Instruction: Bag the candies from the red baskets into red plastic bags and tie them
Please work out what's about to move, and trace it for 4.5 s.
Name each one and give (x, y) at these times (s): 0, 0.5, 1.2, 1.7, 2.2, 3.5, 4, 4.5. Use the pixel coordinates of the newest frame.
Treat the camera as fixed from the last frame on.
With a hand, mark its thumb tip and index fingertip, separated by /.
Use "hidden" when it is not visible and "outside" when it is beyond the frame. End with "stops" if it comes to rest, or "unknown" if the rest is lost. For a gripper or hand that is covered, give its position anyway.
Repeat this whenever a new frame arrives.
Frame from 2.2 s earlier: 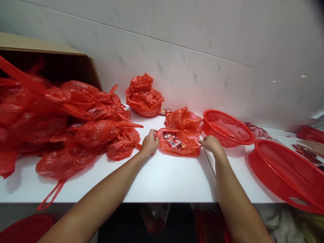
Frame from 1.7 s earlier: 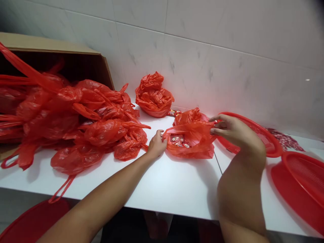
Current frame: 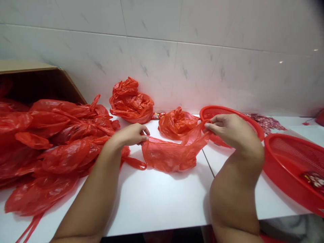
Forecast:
red plastic candy bag: (171, 153) (177, 140) (169, 153) (172, 142) (165, 154) (175, 160) (58, 81) hidden
left hand: (147, 139)/(149, 138) (142, 121)/(144, 120) (165, 133)/(165, 124) (172, 151)/(169, 113) (169, 129)/(172, 131) (176, 161)/(179, 141) (63, 94)/(67, 96) (81, 93)/(76, 91)
right hand: (207, 126)/(207, 130) (226, 101)/(225, 104) (156, 127)/(162, 142) (166, 127)/(172, 136) (173, 126)/(168, 128) (175, 134)/(179, 146) (217, 117)/(206, 119) (218, 111)/(214, 114)

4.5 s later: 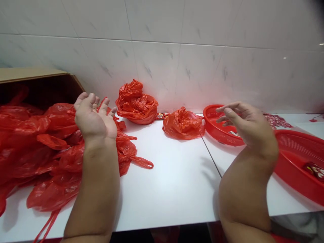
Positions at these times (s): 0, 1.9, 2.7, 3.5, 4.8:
red plastic candy bag: hidden (191, 123) (172, 152) (174, 136) (180, 140)
left hand: (94, 96)/(88, 94) (183, 148)/(183, 144) (166, 156)/(166, 152) (154, 146)/(154, 145) (164, 161)/(173, 156)
right hand: (223, 109)/(219, 112) (212, 120)/(205, 112) (172, 141)/(170, 130) (194, 130)/(187, 128) (200, 131)/(194, 135)

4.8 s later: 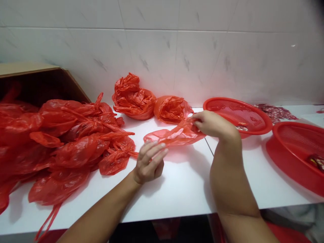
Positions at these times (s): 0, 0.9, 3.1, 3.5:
large red plastic basket: (299, 155) (299, 155) (174, 112) (165, 104)
red plastic candy bag: (177, 135) (167, 141) hidden (174, 169)
left hand: (161, 157)/(169, 152) (165, 154)/(174, 144) unknown
right hand: (198, 126)/(192, 129) (185, 138)/(170, 131) (206, 158)/(202, 153) (194, 141)/(190, 138)

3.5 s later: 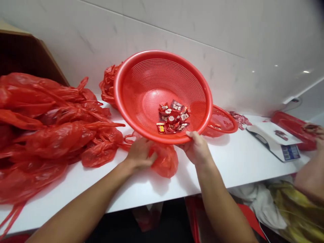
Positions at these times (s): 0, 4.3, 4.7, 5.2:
large red plastic basket: (163, 98) (265, 159) stops
red plastic candy bag: (164, 159) (167, 146) (166, 147) (165, 145)
left hand: (158, 150)/(158, 145) (151, 150)/(156, 136) (151, 149)/(156, 136) (150, 148)/(150, 134)
right hand: (186, 132)/(182, 130) (255, 172)/(265, 171) (183, 144)/(179, 142) (182, 138)/(181, 136)

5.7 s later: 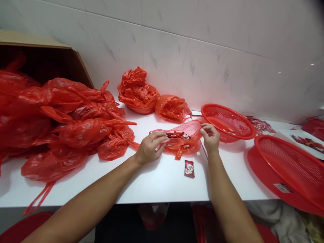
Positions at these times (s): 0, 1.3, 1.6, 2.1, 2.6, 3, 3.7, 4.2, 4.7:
red plastic candy bag: (181, 139) (184, 138) (184, 138) (188, 138) (182, 138) (182, 142) (181, 150) (172, 155) (175, 151)
small red candy packets: (188, 167) (182, 158) (181, 161) (190, 134) hidden hidden hidden hidden hidden
left hand: (165, 146)/(171, 141) (180, 164)/(182, 165) (177, 163)/(179, 168) (185, 135)/(190, 133) (153, 133)/(150, 135) (158, 123)/(155, 130) (149, 126)/(149, 131) (151, 130)/(150, 131) (146, 115)/(139, 119)
right hand: (201, 130)/(202, 130) (205, 126)/(204, 128) (204, 127)/(203, 129) (204, 128)/(208, 120) (202, 130)/(204, 126) (220, 123)/(220, 115) (223, 116)/(219, 118) (206, 139)/(208, 130) (210, 132)/(211, 129)

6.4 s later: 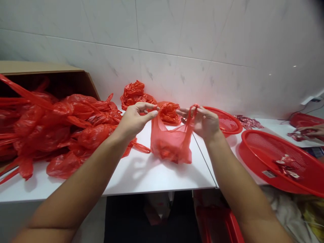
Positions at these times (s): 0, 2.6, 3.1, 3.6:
red plastic candy bag: (171, 142) (152, 153) (32, 171) (55, 164)
left hand: (160, 112)/(157, 109) (142, 162)/(142, 153) (53, 162)/(45, 168) (118, 146)/(117, 140)
right hand: (195, 107)/(183, 109) (160, 160)/(157, 142) (174, 133)/(175, 126) (176, 137)/(175, 132)

